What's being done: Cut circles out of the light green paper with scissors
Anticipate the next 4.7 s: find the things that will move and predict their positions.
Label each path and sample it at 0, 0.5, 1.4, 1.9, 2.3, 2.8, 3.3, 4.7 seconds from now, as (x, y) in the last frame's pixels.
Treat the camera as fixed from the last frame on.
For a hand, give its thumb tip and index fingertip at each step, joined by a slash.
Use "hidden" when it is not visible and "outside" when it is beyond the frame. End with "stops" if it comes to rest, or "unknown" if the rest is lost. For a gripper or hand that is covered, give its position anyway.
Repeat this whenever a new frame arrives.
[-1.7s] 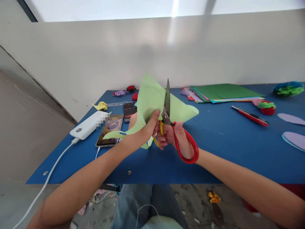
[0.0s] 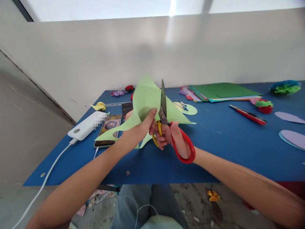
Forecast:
left hand: (158, 107)/(150, 130) (157, 109)/(152, 133) (157, 110)/(149, 130) (155, 112)/(147, 129) (155, 112)/(145, 131) (154, 114)/(141, 133) (154, 115)/(140, 133) (152, 117)/(134, 135)
right hand: (171, 119)/(155, 136) (173, 119)/(158, 137) (171, 119)/(158, 135) (172, 119)/(155, 136) (176, 118)/(156, 135) (176, 120)/(156, 137) (178, 122)/(157, 138) (172, 125)/(160, 139)

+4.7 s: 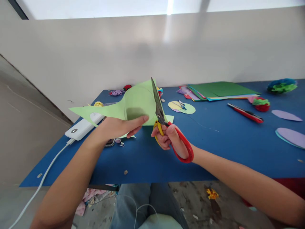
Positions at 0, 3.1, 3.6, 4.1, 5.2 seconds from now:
left hand: (149, 116)/(131, 134) (157, 110)/(150, 129) (158, 112)/(150, 133) (160, 112)/(151, 134) (157, 111)/(150, 133)

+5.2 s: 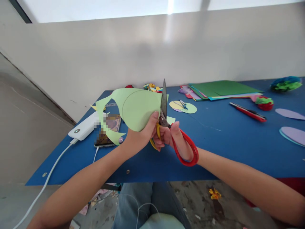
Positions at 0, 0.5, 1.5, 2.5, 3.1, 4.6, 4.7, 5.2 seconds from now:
light green paper: (137, 109) (137, 107) (136, 106) (136, 104) (135, 103) (138, 103) (137, 103) (140, 102)
left hand: (158, 111)/(152, 132) (159, 111)/(150, 131) (159, 112)/(150, 134) (156, 113)/(144, 133) (152, 114)/(142, 126) (148, 107)/(146, 116) (148, 107)/(148, 116) (152, 108)/(145, 119)
right hand: (176, 120)/(151, 138) (173, 120)/(151, 137) (176, 119)/(156, 138) (170, 122)/(155, 138) (168, 124)/(156, 139) (164, 124)/(151, 139) (164, 126)/(150, 139) (171, 119)/(151, 134)

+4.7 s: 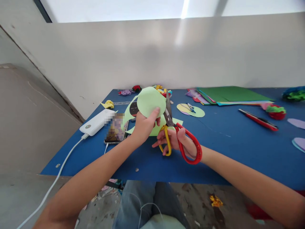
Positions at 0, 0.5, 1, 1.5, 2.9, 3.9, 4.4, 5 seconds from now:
left hand: (160, 108)/(160, 117) (165, 109)/(157, 119) (165, 111)/(162, 122) (162, 111)/(156, 119) (161, 109)/(157, 122) (166, 112)/(160, 126) (166, 112)/(163, 123) (168, 112)/(163, 125)
right hand: (178, 127)/(160, 139) (186, 121)/(161, 134) (188, 116)/(160, 135) (182, 120)/(159, 139) (177, 121)/(152, 135) (179, 122)/(157, 138) (179, 121)/(159, 139) (179, 121)/(163, 138)

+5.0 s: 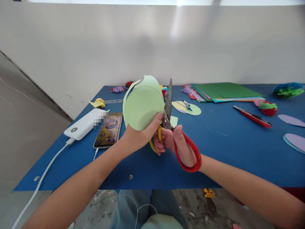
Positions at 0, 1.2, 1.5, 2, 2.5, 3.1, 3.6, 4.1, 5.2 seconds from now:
light green paper: (144, 106) (144, 104) (144, 103) (143, 102) (142, 101) (139, 97) (139, 103) (143, 109) (143, 110)
left hand: (164, 113)/(159, 128) (165, 113)/(152, 132) (163, 114)/(152, 133) (160, 114)/(149, 130) (159, 114)/(148, 130) (151, 108)/(146, 123) (157, 109)/(150, 127) (161, 114)/(154, 132) (162, 116)/(154, 135)
right hand: (177, 124)/(158, 142) (179, 124)/(156, 140) (179, 123)/(155, 141) (181, 123)/(159, 142) (177, 124)/(160, 142) (176, 124)/(160, 143) (174, 136)/(146, 138) (176, 129)/(149, 144) (177, 126)/(156, 144)

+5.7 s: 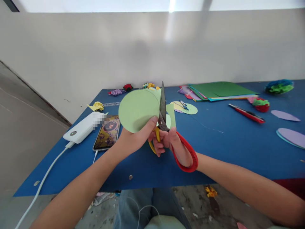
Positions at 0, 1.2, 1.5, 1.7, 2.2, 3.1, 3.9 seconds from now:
light green paper: (139, 110) (131, 105) (136, 107) (138, 108) (139, 109) (140, 112) (138, 109)
left hand: (156, 116)/(150, 136) (148, 107)/(146, 125) (151, 111)/(147, 129) (152, 112)/(148, 129) (155, 113)/(150, 135) (156, 114)/(151, 135) (154, 115)/(147, 138)
right hand: (173, 125)/(152, 143) (173, 134)/(149, 146) (177, 128)/(147, 143) (183, 125)/(148, 146) (180, 122)/(153, 147) (179, 123)/(154, 145) (173, 124)/(154, 142)

